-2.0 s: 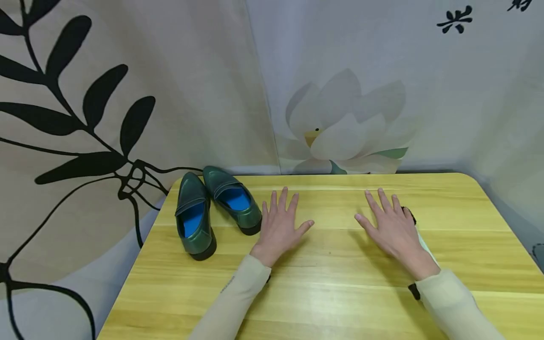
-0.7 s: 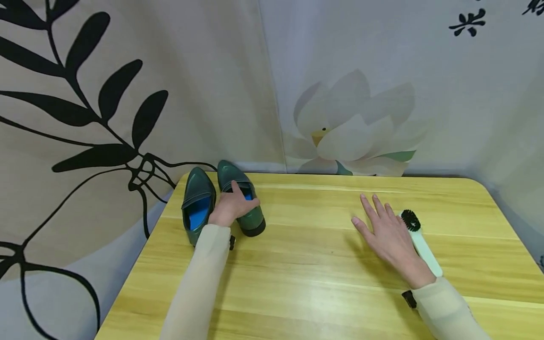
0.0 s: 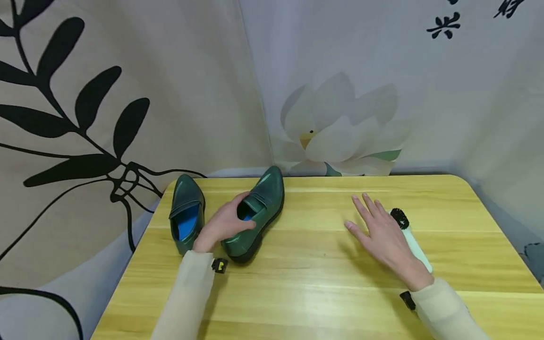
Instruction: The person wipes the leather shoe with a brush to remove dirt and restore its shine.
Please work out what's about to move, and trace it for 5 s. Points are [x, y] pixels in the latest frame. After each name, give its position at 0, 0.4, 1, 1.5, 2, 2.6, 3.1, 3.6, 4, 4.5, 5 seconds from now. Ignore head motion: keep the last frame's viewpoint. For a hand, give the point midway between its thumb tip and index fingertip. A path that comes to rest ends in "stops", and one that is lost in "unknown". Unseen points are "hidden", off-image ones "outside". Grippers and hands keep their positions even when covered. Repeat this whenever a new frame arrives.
green leather loafer: [256, 213] [297, 225] [324, 232] [325, 230] [326, 225] [326, 225] [335, 225] [351, 220] [350, 223] [354, 220] [355, 220]
pale green shoe brush: [411, 241] [411, 241] [411, 241] [411, 241] [411, 241] [411, 240] [431, 221] [443, 207] [372, 220] [344, 236] [346, 230]
left hand: [247, 206] [286, 216] [314, 219] [302, 210] [296, 216] [295, 217] [304, 215] [320, 213] stops
right hand: [345, 210] [337, 224] [340, 232] [339, 229] [370, 212] [400, 244] [419, 220] [422, 215] [363, 225] [336, 239] [340, 233]

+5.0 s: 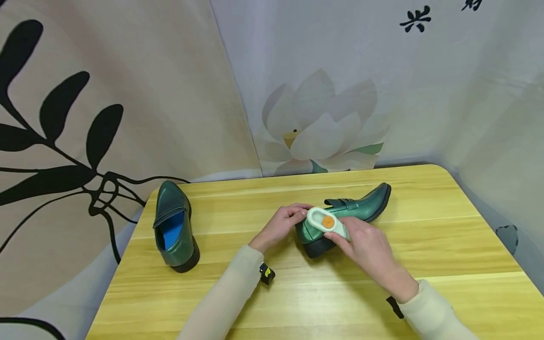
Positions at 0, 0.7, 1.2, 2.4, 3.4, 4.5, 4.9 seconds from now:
green leather loafer: [343, 214] [340, 215] [342, 215] [326, 220] [326, 219] [323, 222] [322, 223]
pale green shoe brush: [332, 226] [355, 221] [358, 228] [332, 239] [330, 237] [342, 222] [350, 222]
left hand: [305, 213] [305, 210] [318, 209] [297, 213] stops
right hand: [329, 229] [342, 226] [346, 230] [325, 244] [325, 239] [336, 227] [345, 227]

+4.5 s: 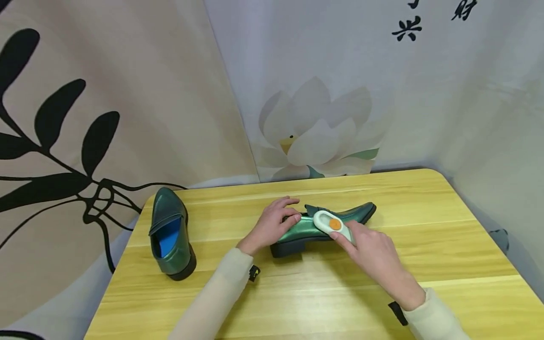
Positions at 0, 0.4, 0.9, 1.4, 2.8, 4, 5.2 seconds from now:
pale green shoe brush: [337, 228] [344, 228] [378, 219] [372, 221] [386, 202] [383, 207] [369, 222]
right hand: [333, 232] [342, 232] [372, 224] [367, 227] [385, 210] [379, 213] [364, 229]

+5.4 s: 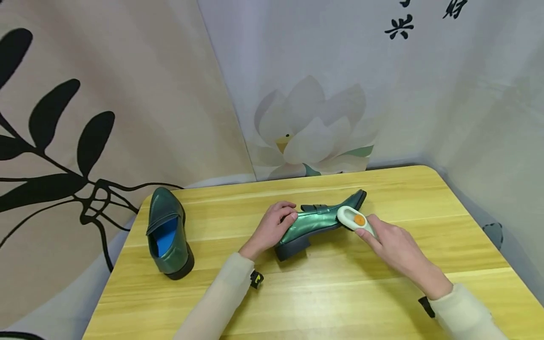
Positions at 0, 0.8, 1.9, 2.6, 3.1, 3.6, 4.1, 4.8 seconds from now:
pale green shoe brush: [361, 223] [350, 232] [324, 251] [326, 241] [334, 232] [321, 245] [324, 231] [317, 227]
right hand: [356, 230] [345, 235] [319, 253] [322, 244] [328, 237] [316, 246] [317, 235] [311, 231]

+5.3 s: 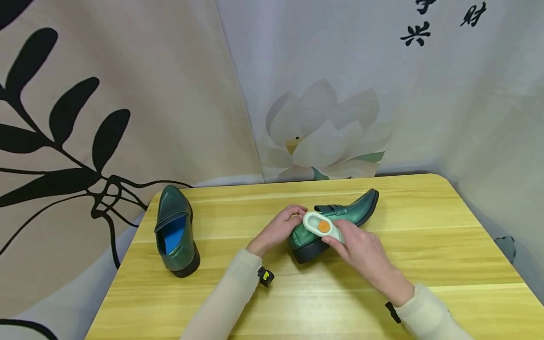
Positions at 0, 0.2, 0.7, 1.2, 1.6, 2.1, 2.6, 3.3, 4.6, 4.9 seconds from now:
green leather loafer: [334, 219] [332, 219] [334, 221] [333, 222] [332, 223] [332, 222] [326, 227] [325, 231] stops
pale green shoe brush: [327, 229] [325, 235] [342, 225] [346, 221] [343, 221] [359, 219] [362, 236] [361, 245] [371, 224] [378, 221]
right hand: [321, 233] [320, 236] [336, 230] [341, 227] [338, 227] [355, 225] [356, 238] [354, 249] [364, 230] [372, 230]

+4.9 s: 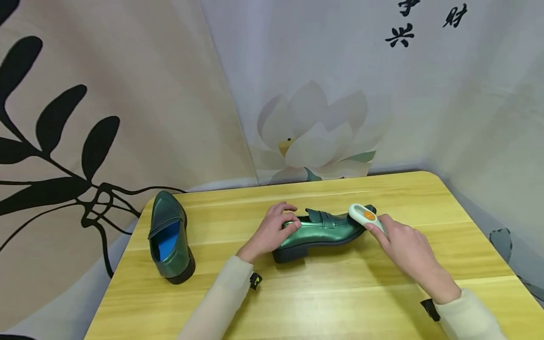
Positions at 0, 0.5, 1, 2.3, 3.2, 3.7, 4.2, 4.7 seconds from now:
pale green shoe brush: [371, 219] [375, 214] [373, 217] [380, 218] [379, 215] [368, 232] [350, 239] [304, 248]
right hand: [365, 228] [372, 221] [369, 222] [376, 223] [376, 227] [364, 234] [348, 237] [306, 244]

